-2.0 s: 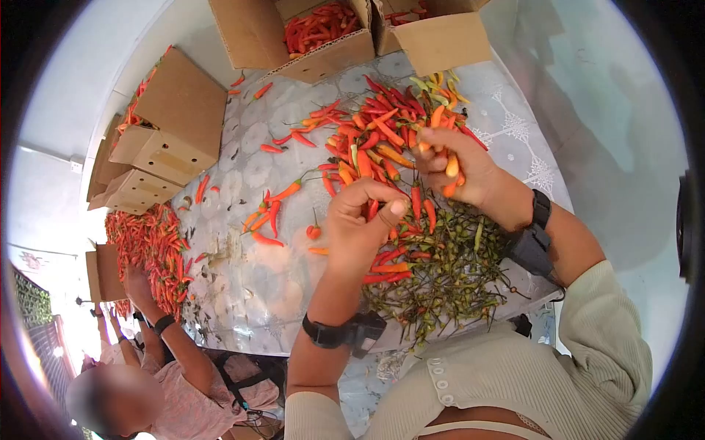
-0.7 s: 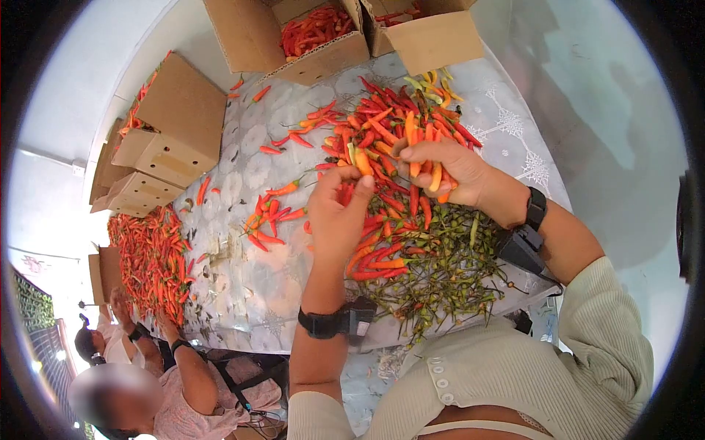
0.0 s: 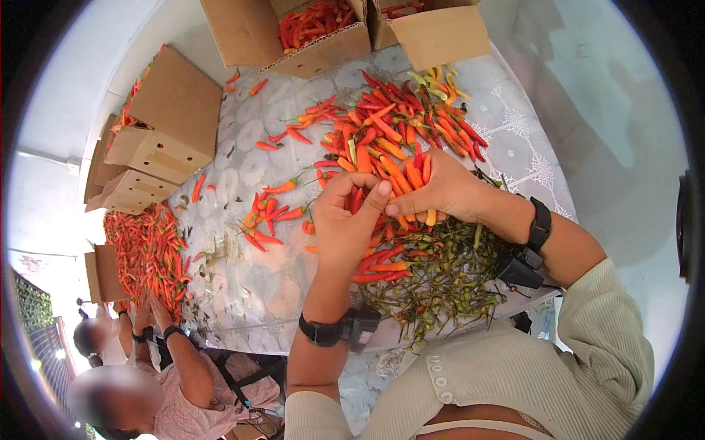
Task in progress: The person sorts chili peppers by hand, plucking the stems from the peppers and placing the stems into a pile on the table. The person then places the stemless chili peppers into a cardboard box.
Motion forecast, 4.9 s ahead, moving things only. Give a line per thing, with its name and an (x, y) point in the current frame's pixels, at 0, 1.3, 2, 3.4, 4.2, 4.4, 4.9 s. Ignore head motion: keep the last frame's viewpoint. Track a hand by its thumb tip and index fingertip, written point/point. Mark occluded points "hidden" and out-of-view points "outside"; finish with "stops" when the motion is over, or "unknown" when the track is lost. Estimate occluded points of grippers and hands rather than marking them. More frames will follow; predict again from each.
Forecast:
bunch of orange chili peppers: (416, 187) (418, 191) (421, 209) (440, 165) stops
small handful of red and orange chili peppers: (357, 199) (362, 201) (372, 216) (353, 193) (350, 197) (376, 211) (373, 207)
yellow-orange chili pepper: (394, 187) (401, 189) (412, 214) hidden hidden hidden hidden
thick orange-red chili pepper: (363, 159) (363, 159) (363, 159) (363, 159) (381, 158) (397, 166) (401, 165)
left hand: (385, 185)/(377, 189) (391, 191)/(385, 194) (400, 219)/(396, 221) (373, 188)/(357, 194) (377, 186)/(367, 184) (400, 199)/(390, 194) (403, 194)/(390, 195)
right hand: (388, 210)/(393, 192) (394, 222)/(411, 210) (413, 255)/(421, 236) (418, 138)/(413, 149) (414, 140)/(408, 149) (402, 157)/(403, 164) (408, 161)/(402, 162)

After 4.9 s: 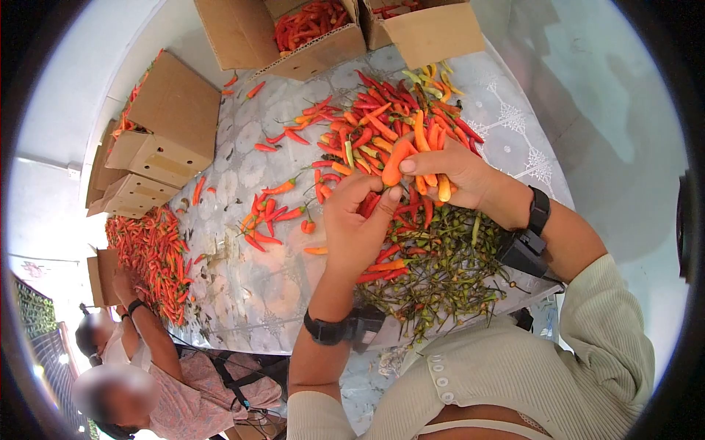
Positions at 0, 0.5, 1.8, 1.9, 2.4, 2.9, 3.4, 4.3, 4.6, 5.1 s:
bunch of orange chili peppers: (431, 163) (426, 168) (434, 179) (431, 176) (436, 136) hidden hidden hidden hidden hidden
small handful of red and orange chili peppers: (369, 205) (374, 211) (374, 215) (367, 208) hidden hidden hidden (325, 214) stops
thick orange-red chili pepper: (395, 163) (398, 163) (405, 175) (401, 172) (413, 119) hidden hidden hidden hidden hidden
left hand: (398, 191)/(386, 193) (397, 195)/(381, 211) (404, 204)/(410, 208) (394, 197)/(401, 204) (321, 171)/(321, 185) (318, 177)/(312, 185) (338, 180)/(330, 187) (306, 178)/(310, 185) stops
right hand: (403, 158)/(397, 159) (393, 187)/(395, 172) (405, 173)/(403, 185) (405, 166)/(403, 181) (414, 120)/(414, 123) unknown

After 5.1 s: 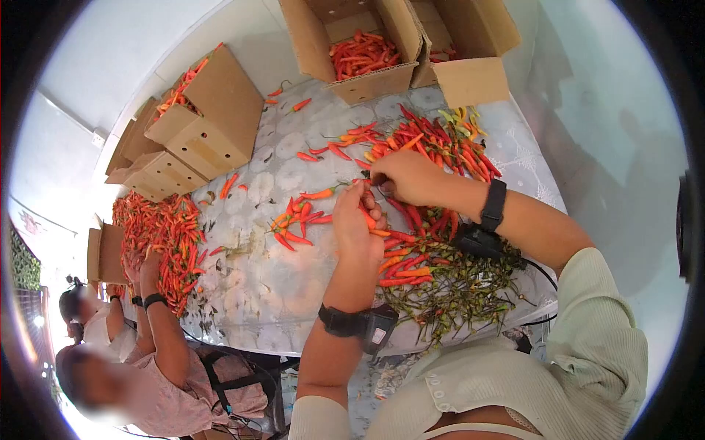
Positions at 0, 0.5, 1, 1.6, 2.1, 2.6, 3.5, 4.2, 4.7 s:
small handful of red and orange chili peppers: (368, 218) (379, 221) (392, 204) (400, 202) (383, 187) (393, 195) (382, 206) (409, 194) (422, 171)
short orange chili pepper: hidden hidden hidden hidden (412, 186) (420, 202) (436, 180) (429, 196) (431, 191)
left hand: (358, 183)/(361, 189) (371, 182)/(376, 189) (363, 178)/(389, 170) (379, 177)/(394, 162) (394, 178)/(394, 179) (405, 188)/(402, 187) (355, 176)/(383, 174) (369, 177)/(407, 157) (366, 173)/(411, 153)
right hand: (384, 189)/(379, 179) (457, 134)/(450, 140) (433, 174)/(432, 164) (434, 183)/(428, 168) (423, 198)/(422, 183) (420, 211)/(421, 197) (425, 183)/(425, 180) (410, 219)/(421, 187) (422, 195)/(430, 181)

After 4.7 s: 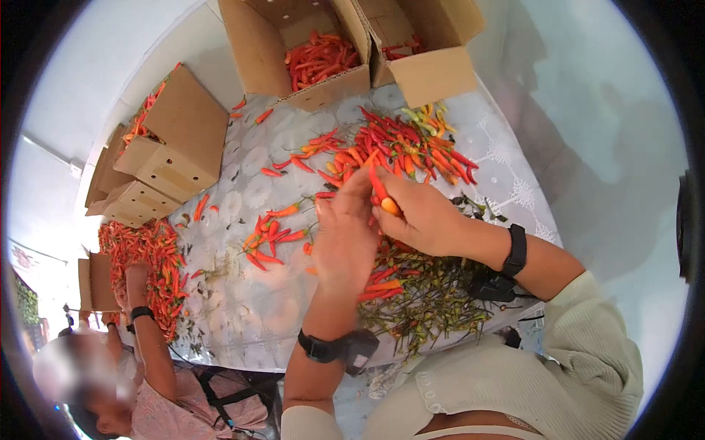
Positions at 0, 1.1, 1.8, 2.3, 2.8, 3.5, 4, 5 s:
orange chili pepper: hidden hidden (360, 244) (376, 205) (397, 185) (400, 195) (415, 181) (411, 185)
left hand: (313, 198)/(364, 167) (292, 199)/(313, 192) (297, 197)/(318, 191) (305, 194)/(323, 191) (387, 211)/(381, 204) (390, 217)/(386, 217) (387, 233)/(372, 228) (361, 204)/(357, 201)
right hand: (380, 212)/(389, 194) (337, 131)/(336, 116) (391, 258)/(389, 245) (389, 213)/(393, 202) (399, 199)/(393, 192) (395, 206)/(390, 210) (405, 183)/(401, 188) (401, 195)/(389, 197)

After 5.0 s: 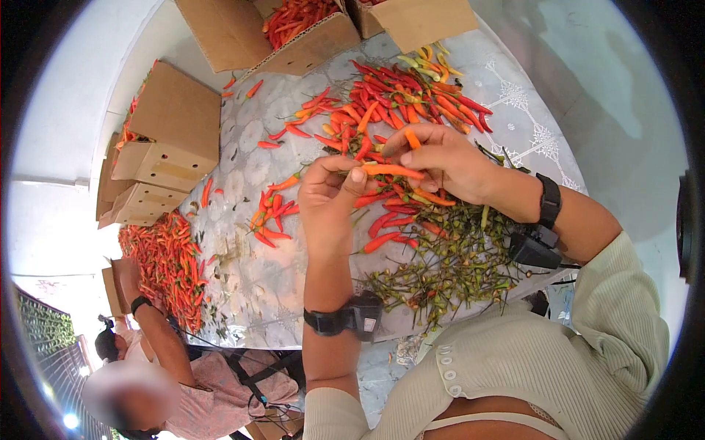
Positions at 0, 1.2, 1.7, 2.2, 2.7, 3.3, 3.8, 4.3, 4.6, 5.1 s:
orange chili pepper: (413, 140) (411, 143) (431, 127) (422, 141) (423, 144) (425, 155) (444, 127) hidden hidden hidden
long orange-red chili pepper: (392, 170) (421, 159) (443, 134) (433, 140) (433, 142) (436, 161) (450, 137) hidden hidden hidden
curved orange chili pepper: (434, 198) (434, 198) (435, 194) (398, 158) (403, 142) (412, 155) (435, 125) (418, 126) (417, 144) (425, 145)
pale yellow chili pepper: hidden hidden hidden hidden hidden hidden hidden (409, 172) (406, 157) (405, 148)
left hand: (356, 168)/(352, 165) (391, 180)/(389, 182) (410, 198)/(408, 184) (371, 167)/(370, 160) (394, 177)/(383, 174) (403, 191)/(394, 185) (405, 213)/(404, 195) (382, 175)/(377, 167) (384, 171)/(382, 163) (392, 182)/(390, 178)
right hand: (401, 153)/(389, 155) (401, 155)/(403, 169) (420, 105)/(415, 121) (403, 173)/(390, 152) (393, 169)/(394, 167) (403, 136)/(407, 163) (423, 105)/(416, 121) (404, 144)/(393, 144) (395, 177)/(393, 162) (397, 173)/(399, 173)

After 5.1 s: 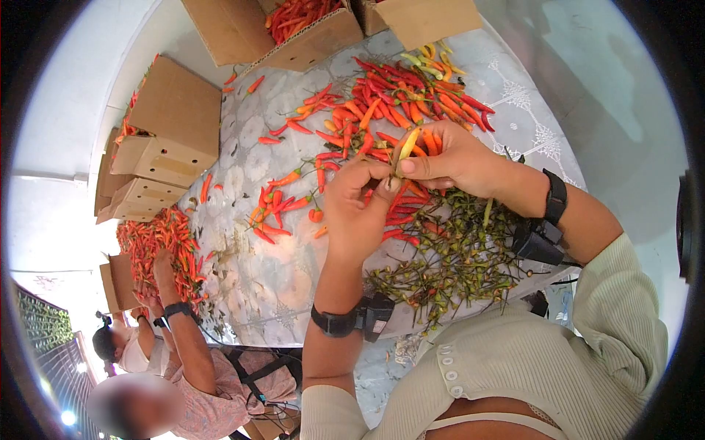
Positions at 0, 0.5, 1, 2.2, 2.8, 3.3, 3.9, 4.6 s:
pale yellow chili pepper: (409, 144) (451, 55) (449, 62) hidden hidden hidden hidden hidden
pale green chili pepper: (487, 212) (487, 212) (487, 212) (405, 147) (416, 142) (424, 145) (465, 58) (458, 57)
left hand: (395, 179)/(392, 175) (441, 222)/(436, 218) (482, 251)/(465, 231) (409, 171)/(402, 164) (407, 170)/(404, 165) (413, 180)/(410, 180) (468, 245)/(465, 228) (385, 162)/(380, 164)
right hand: (401, 169)/(402, 170) (446, 59)/(448, 76) (450, 54)/(456, 69) (421, 96)/(420, 114) (406, 166)/(408, 159) (412, 163)/(413, 165) (454, 63)/(457, 57) (419, 157)/(423, 142)

